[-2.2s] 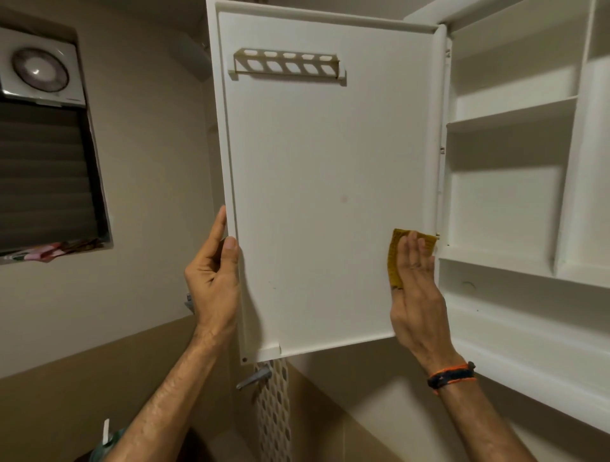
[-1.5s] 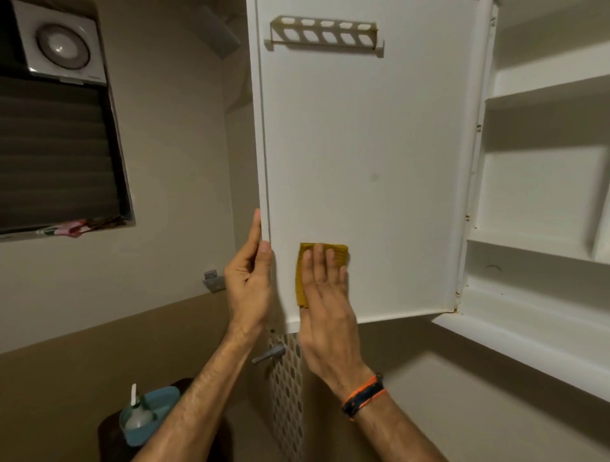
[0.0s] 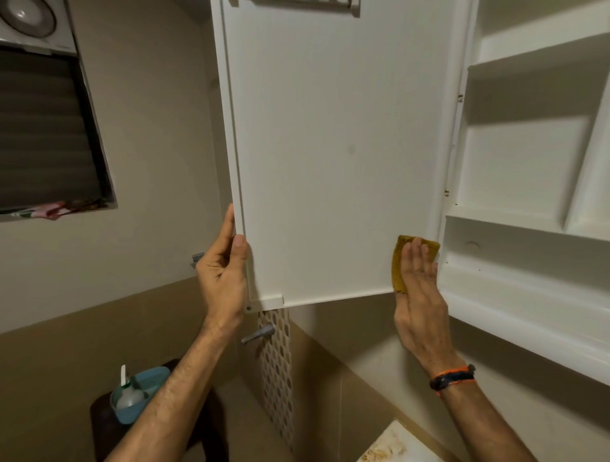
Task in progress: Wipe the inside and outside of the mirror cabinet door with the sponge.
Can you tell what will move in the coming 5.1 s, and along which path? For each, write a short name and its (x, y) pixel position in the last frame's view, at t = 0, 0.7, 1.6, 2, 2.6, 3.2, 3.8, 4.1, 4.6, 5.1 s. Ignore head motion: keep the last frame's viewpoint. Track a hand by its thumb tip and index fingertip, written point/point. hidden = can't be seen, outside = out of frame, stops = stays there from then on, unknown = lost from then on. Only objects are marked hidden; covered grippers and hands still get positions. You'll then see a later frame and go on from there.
yellow sponge cloth: (413, 263) (297, 299) (272, 307) (288, 305) (283, 182) outside outside outside (219, 82) (230, 233)
white-framed mirror cabinet door: (345, 133) (345, 135) (335, 135) (337, 134) (313, 138) (265, 152) (239, 136) (237, 149) (252, 162) (267, 131)
left hand: (243, 237)/(223, 207) (244, 236)/(227, 210) (245, 236)/(231, 208) (238, 239)/(230, 206) (219, 170)/(217, 148) (229, 96)/(235, 74) (231, 102)/(214, 63) (212, 100)/(231, 93) (197, 160)/(252, 177) (214, 210)/(254, 242)
right hand: (405, 288)/(411, 245) (287, 330)/(289, 278) (270, 336)/(263, 283) (292, 304)/(296, 273) (260, 188)/(280, 171) outside outside outside (221, 108)/(220, 78) (220, 253)/(232, 225)

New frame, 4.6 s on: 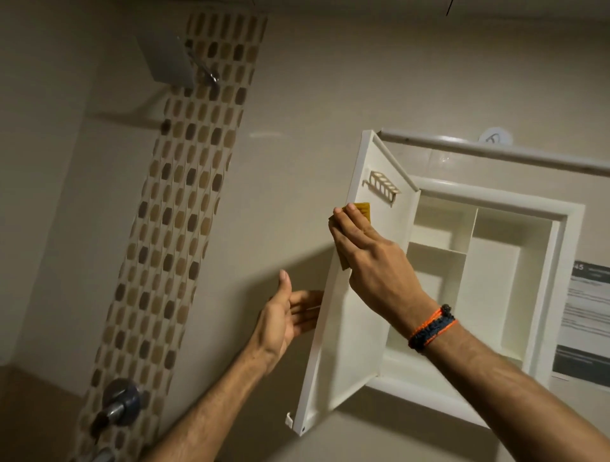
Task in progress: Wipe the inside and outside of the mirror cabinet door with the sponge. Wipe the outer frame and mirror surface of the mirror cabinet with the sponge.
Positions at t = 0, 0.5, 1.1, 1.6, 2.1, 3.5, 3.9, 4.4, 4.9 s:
yellow sponge cloth: (351, 231) (326, 350) (311, 424) outside (340, 400) (548, 396) (518, 380) (517, 376) (550, 297)
white-framed mirror cabinet door: (355, 291) (361, 265) (366, 265) (369, 265) (371, 272) (454, 292) (448, 290) (448, 290) (454, 274)
left hand: (285, 273)/(326, 294) (266, 317)/(309, 352) (308, 360)/(314, 377) (309, 370)/(312, 364) (313, 372)/(315, 350) (501, 392)/(517, 369) (480, 377)/(490, 353) (483, 374)/(493, 353) (497, 291)/(500, 274)
right hand: (362, 255)/(337, 221) (329, 373)/(312, 339) outside/(294, 426) outside/(303, 427) (323, 394)/(324, 371) (545, 398)/(546, 400) (517, 379)/(514, 348) (516, 378)/(514, 348) (552, 297)/(555, 279)

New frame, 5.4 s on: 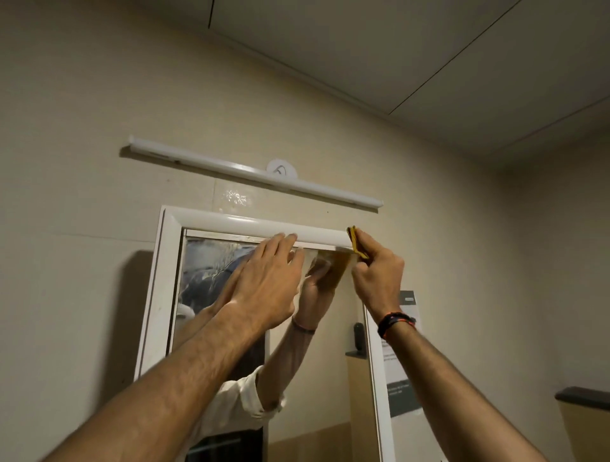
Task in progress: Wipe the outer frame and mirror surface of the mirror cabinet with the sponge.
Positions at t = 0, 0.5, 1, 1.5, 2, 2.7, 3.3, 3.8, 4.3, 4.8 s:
yellow sponge cloth: (356, 243) (353, 243) (357, 247) (312, 242) (314, 242) (277, 235) (194, 222) (185, 224) (267, 241) (192, 230)
left hand: (301, 287)/(303, 242) (297, 286)/(300, 239) (297, 286)/(299, 240) (276, 286)/(271, 240) (214, 272)/(194, 224) (166, 260)/(153, 221) (145, 238)/(156, 223) (129, 232)/(157, 224) (131, 237)/(156, 224) (122, 235)/(158, 229)
right hand: (361, 259)/(358, 226) (359, 265)/(354, 224) (354, 276)/(359, 229) (302, 260)/(308, 220) (304, 265)/(311, 220) (260, 254)/(272, 210) (186, 252)/(182, 205) (169, 242)/(175, 200) (258, 262)/(257, 217) (178, 253)/(176, 207)

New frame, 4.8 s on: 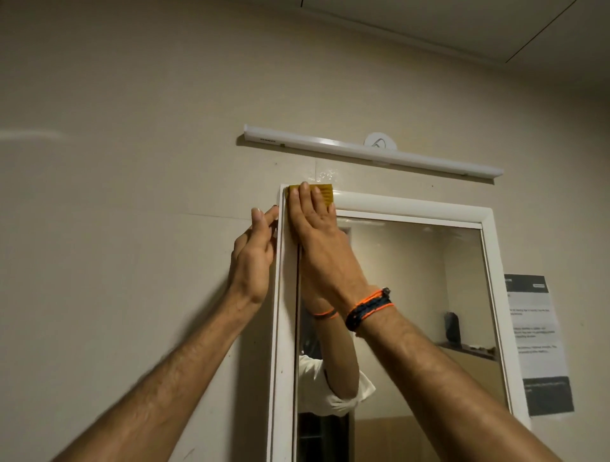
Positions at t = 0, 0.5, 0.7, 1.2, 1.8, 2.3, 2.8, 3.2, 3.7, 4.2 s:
yellow sponge cloth: (310, 206) (290, 204) (288, 241) (287, 255) (283, 361) (282, 355) (284, 431) outside outside outside
left hand: (256, 211)/(279, 206) (237, 235)/(275, 230) (233, 254)/(274, 247) (231, 299)/(277, 284) (228, 339)/(274, 318) (226, 372)/(268, 347) (222, 417)/(267, 392) (218, 456)/(268, 431) outside outside
right hand: (299, 229)/(296, 184) (303, 244)/(281, 185) (300, 271)/(278, 222) (295, 280)/(278, 232) (295, 398)/(273, 338) (278, 388)/(275, 334) outside/(274, 403) outside outside/(275, 451) outside

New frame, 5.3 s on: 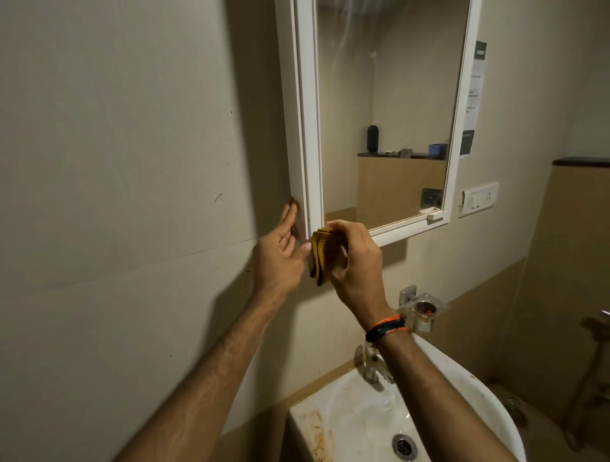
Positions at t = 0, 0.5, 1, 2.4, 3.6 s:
yellow sponge cloth: (324, 255) (330, 254) (331, 249) (389, 228) (445, 208)
left hand: (310, 249)/(290, 208) (312, 250)/(290, 210) (311, 251)/(290, 211) (311, 251)/(291, 213) (304, 172)/(283, 150)
right hand: (326, 252)/(333, 224) (328, 263)/(334, 247) (299, 271)/(342, 239) (381, 260)/(403, 219) (437, 227)/(441, 202)

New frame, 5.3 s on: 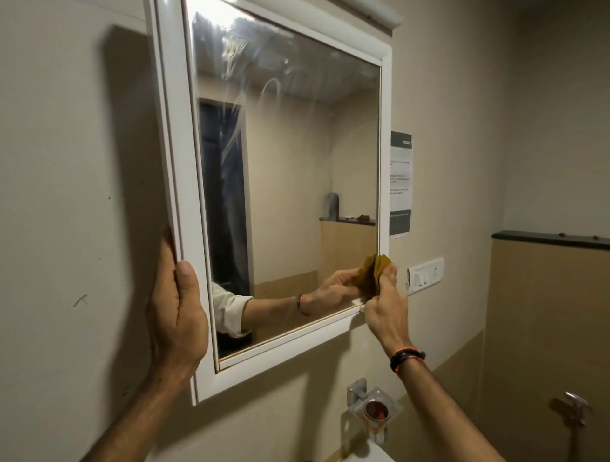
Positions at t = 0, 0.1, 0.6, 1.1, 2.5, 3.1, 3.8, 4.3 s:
yellow sponge cloth: (382, 271) (382, 261) (380, 226) (382, 166) (381, 90) (383, 54) (381, 85) (369, 71)
left hand: (169, 265)/(155, 231) (181, 265)/(164, 231) (173, 217)/(155, 184) (174, 145)/(152, 114) (163, 16)/outside (160, 18)/outside stops
right hand: (379, 296)/(395, 257) (378, 288)/(393, 248) (379, 255)/(391, 211) (377, 196)/(394, 151) (384, 122)/(396, 69) (384, 88)/(389, 45) (386, 116)/(394, 61) (367, 98)/(379, 53)

